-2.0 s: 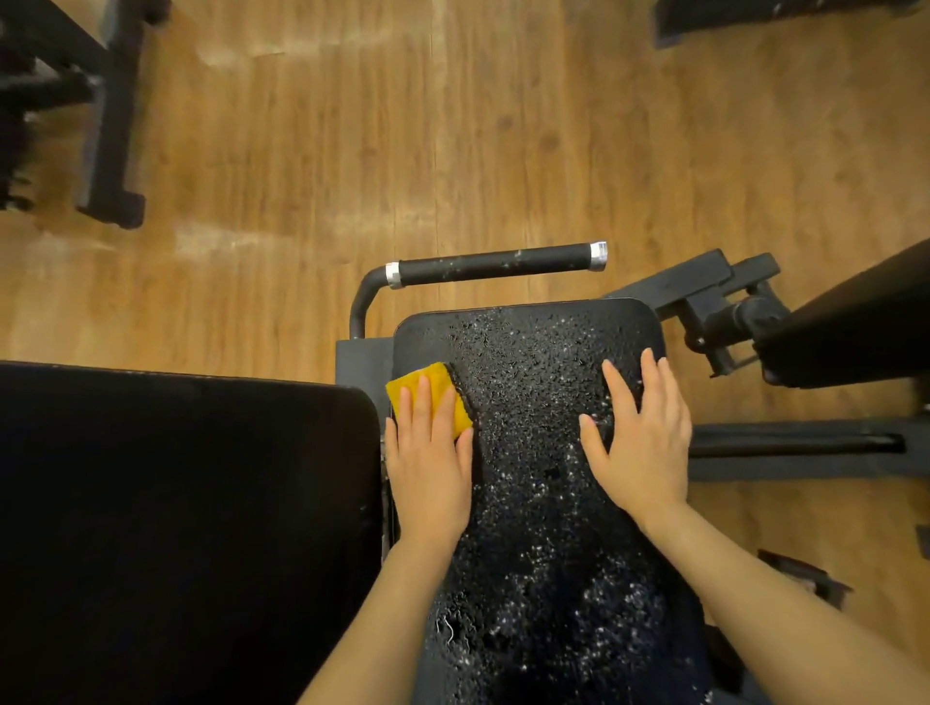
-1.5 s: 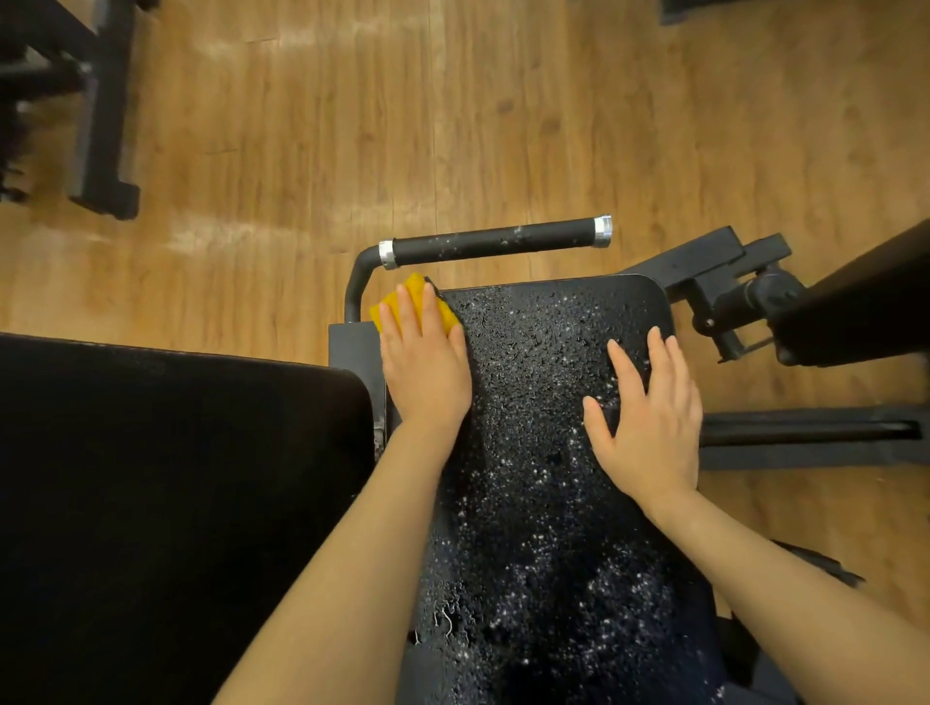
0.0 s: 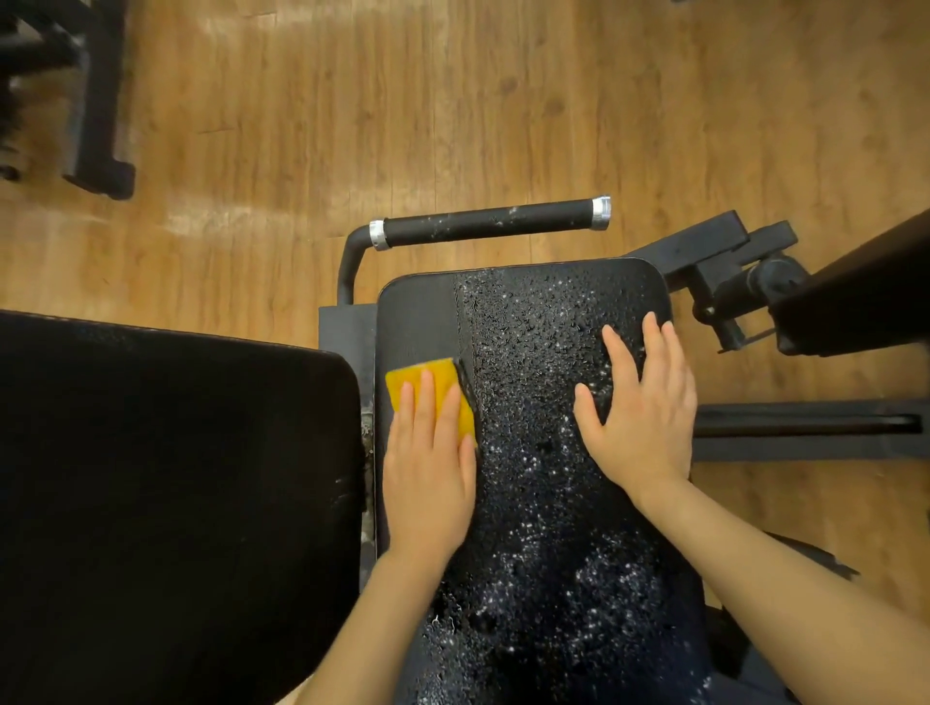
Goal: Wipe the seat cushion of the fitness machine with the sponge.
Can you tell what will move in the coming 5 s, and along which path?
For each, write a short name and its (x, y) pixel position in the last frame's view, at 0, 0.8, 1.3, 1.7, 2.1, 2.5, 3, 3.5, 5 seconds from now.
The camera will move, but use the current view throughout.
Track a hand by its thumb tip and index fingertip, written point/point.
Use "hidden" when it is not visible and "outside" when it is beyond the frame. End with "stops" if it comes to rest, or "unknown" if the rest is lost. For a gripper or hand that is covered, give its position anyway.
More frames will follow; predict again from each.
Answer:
yellow sponge cloth: (430, 401) (443, 296) (427, 287) (414, 294) (416, 311) (431, 337) (417, 380) (406, 435) (500, 429)
left hand: (465, 434)/(448, 388) (470, 309)/(435, 270) (457, 302)/(429, 265) (430, 305)/(409, 273) (424, 332)/(409, 293) (438, 361)/(427, 320) (432, 400)/(410, 362) (414, 460)/(394, 419) (436, 412)/(410, 369)
right hand: (586, 384)/(615, 332) (586, 384)/(615, 332) (586, 385)/(614, 331) (586, 385)/(615, 331) (586, 384)/(615, 332) (587, 383)/(616, 331) (586, 382)/(615, 331) (587, 385)/(614, 331) (538, 449)/(542, 392)

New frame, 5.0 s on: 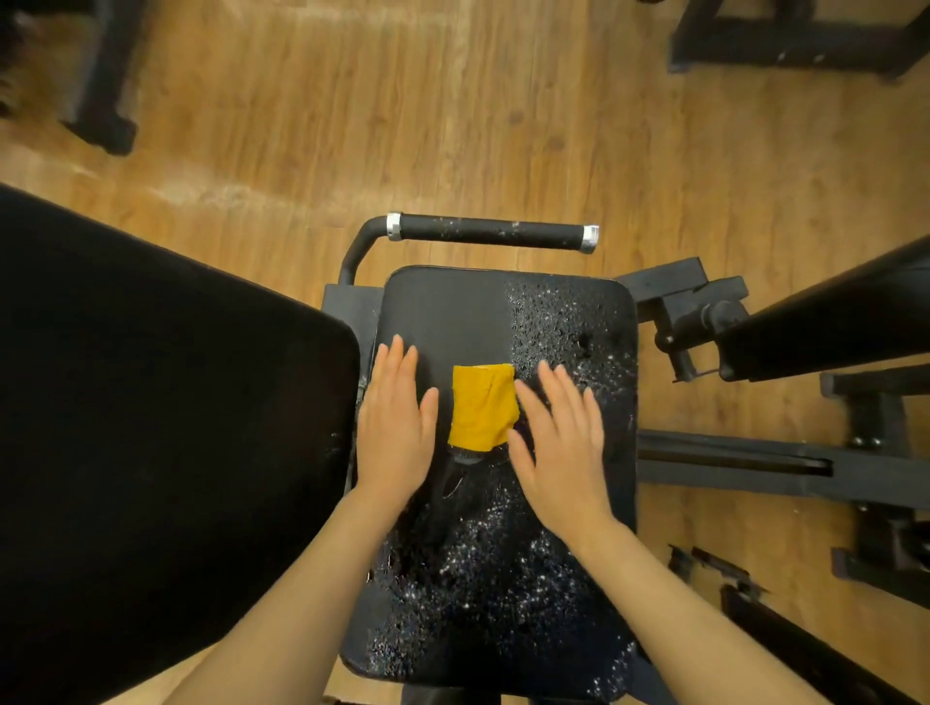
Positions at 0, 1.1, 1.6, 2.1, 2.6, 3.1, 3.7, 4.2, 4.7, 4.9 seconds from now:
yellow sponge cloth: (484, 407) (528, 275) (531, 295) (556, 282) (599, 288) (588, 295) (538, 361) (582, 396) (611, 418) (617, 368)
left hand: (429, 386)/(409, 346) (444, 350)/(435, 312) stops
right hand: (515, 426)/(523, 380) (501, 301)/(516, 264) (507, 320)/(520, 284) (532, 302)/(546, 270) (577, 305)/(595, 273) (557, 313)/(580, 281) (514, 396)/(523, 351) (551, 422)/(567, 384) (584, 434)/(605, 397) (590, 384)/(608, 349)

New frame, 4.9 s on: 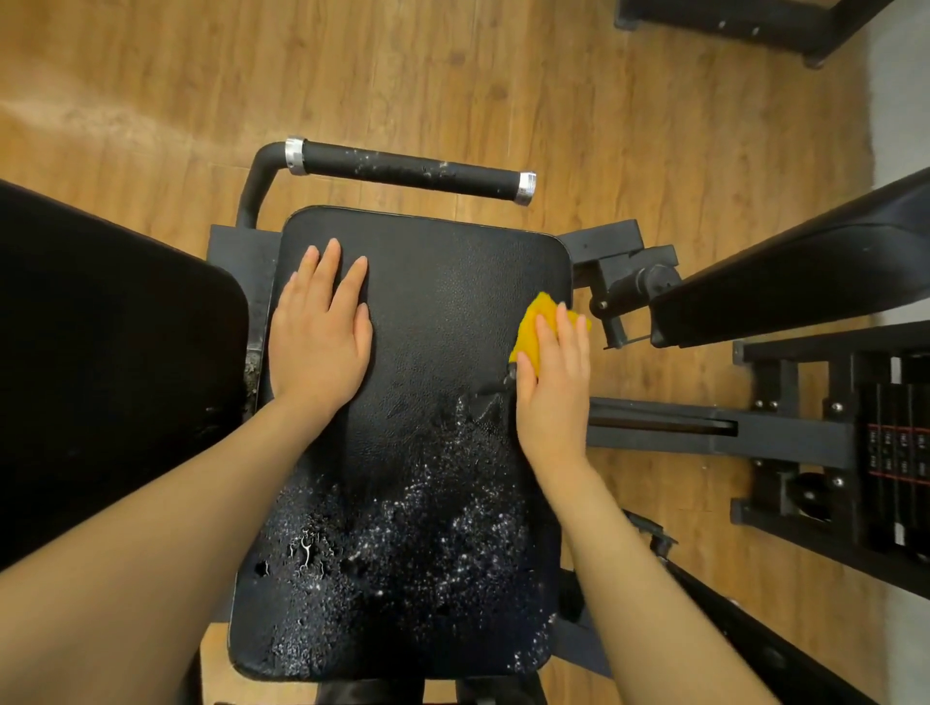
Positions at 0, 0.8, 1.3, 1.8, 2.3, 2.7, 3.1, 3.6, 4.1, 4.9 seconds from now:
yellow sponge cloth: (549, 333) (468, 376) (468, 387) (479, 401) (520, 400) (486, 402) (503, 432) (526, 422) (542, 421) (491, 521)
left hand: (357, 303)/(352, 258) (357, 304)/(353, 260) (358, 303)/(356, 259) (359, 303)/(355, 259) (359, 304)/(356, 259) (367, 387)/(359, 343) stops
right hand: (521, 350)/(541, 312) (430, 405)/(450, 363) (433, 412)/(453, 374) (438, 430)/(463, 387) (488, 429)/(506, 387) (450, 433)/(469, 388) (472, 465)/(484, 421) (494, 447)/(506, 404) (516, 438)/(524, 397) (462, 548)/(471, 501)

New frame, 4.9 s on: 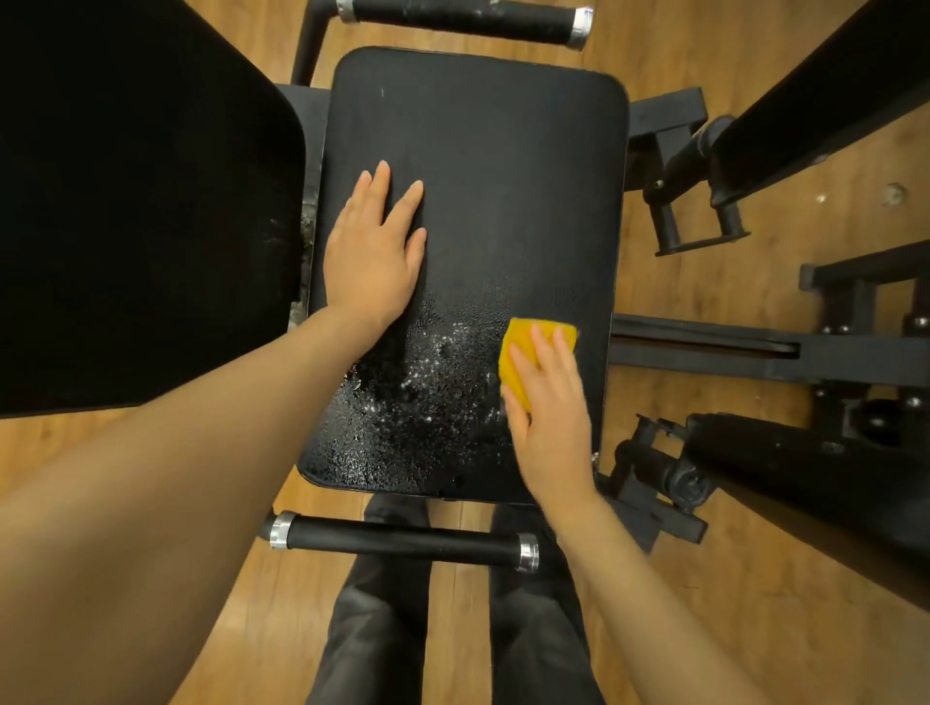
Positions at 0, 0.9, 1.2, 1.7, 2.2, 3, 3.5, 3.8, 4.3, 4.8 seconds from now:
yellow sponge cloth: (536, 359) (502, 312) (478, 388) (476, 351) (483, 354) (370, 307) (375, 288) (349, 372) (345, 321) (346, 294)
left hand: (417, 227)/(410, 181) (416, 231)/(409, 188) (416, 230)/(411, 185) (409, 256)/(407, 213) (513, 391)/(508, 339) (393, 338)/(379, 289) (398, 320)/(376, 273) (376, 404)/(357, 355) (367, 352)/(344, 304) (378, 317)/(354, 273)
right hand: (507, 384)/(516, 342) (477, 339)/(483, 300) (459, 419)/(455, 380) (433, 391)/(452, 338) (547, 360)/(559, 308) (537, 359)/(546, 311) stops

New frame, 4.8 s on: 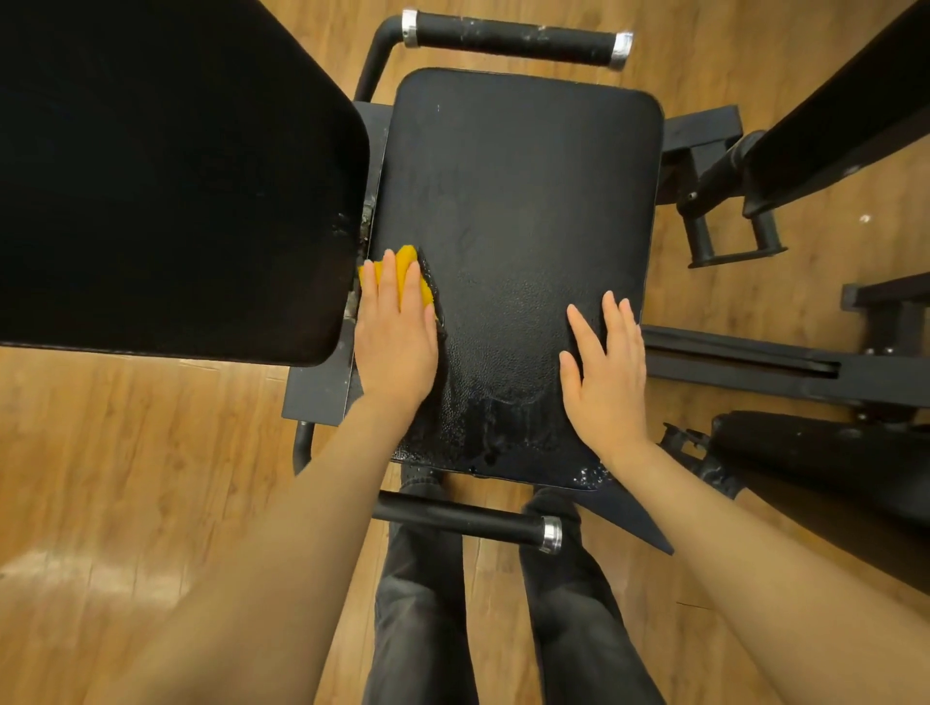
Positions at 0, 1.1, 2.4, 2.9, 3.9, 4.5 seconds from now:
yellow sponge cloth: (397, 283) (466, 316) (428, 420) (400, 429) (468, 408) (498, 425)
left hand: (424, 306)/(405, 265) (494, 341)/(468, 299) (460, 417)/(401, 406) (433, 422)/(369, 425) (480, 439)/(469, 386) (456, 427)/(462, 376)
right hand: (569, 349)/(577, 306) (585, 350)/(582, 308) (577, 359)/(581, 309) (576, 360)/(580, 311) (577, 359)/(582, 311) (579, 400)/(581, 364)

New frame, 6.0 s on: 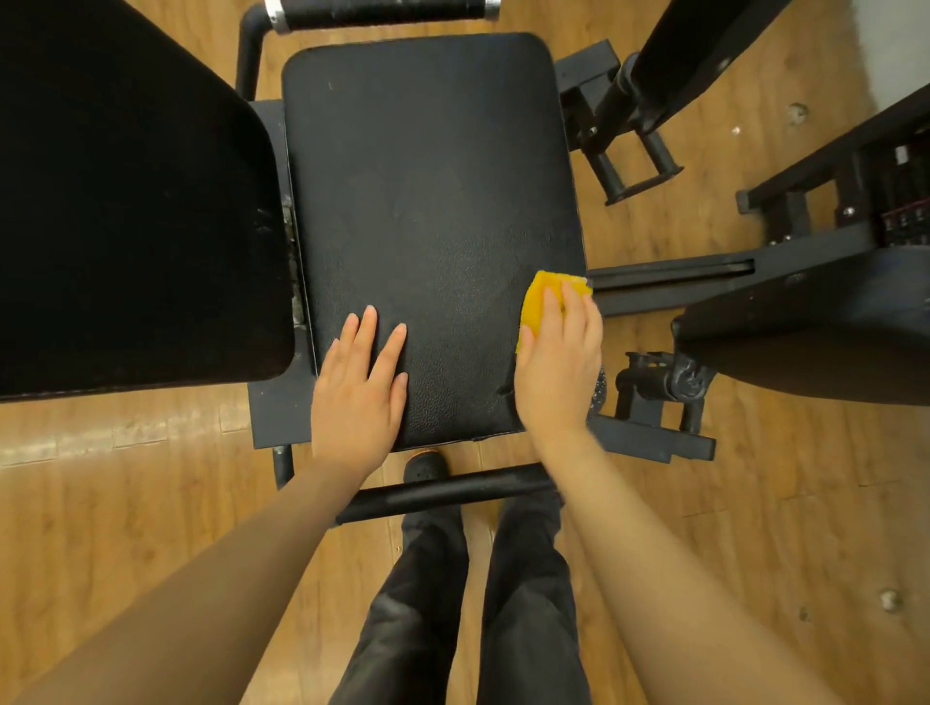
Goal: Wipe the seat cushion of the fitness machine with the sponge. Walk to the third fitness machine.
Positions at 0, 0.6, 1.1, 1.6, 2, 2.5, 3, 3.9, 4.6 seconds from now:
yellow sponge cloth: (555, 308) (577, 346) (585, 338) (597, 365) (498, 401) (535, 351) (519, 420) outside outside
left hand: (396, 370)/(392, 325) (396, 371)/(392, 327) (397, 371)/(392, 326) (397, 370)/(391, 326) (397, 370)/(391, 326) (396, 371)/(393, 327) (355, 399)/(355, 355) outside outside
right hand: (527, 330)/(555, 292) (552, 363)/(578, 331) (574, 347)/(596, 314) (586, 377)/(611, 352) (460, 436)/(481, 392) (510, 376)/(531, 340) (514, 435)/(518, 387) outside outside

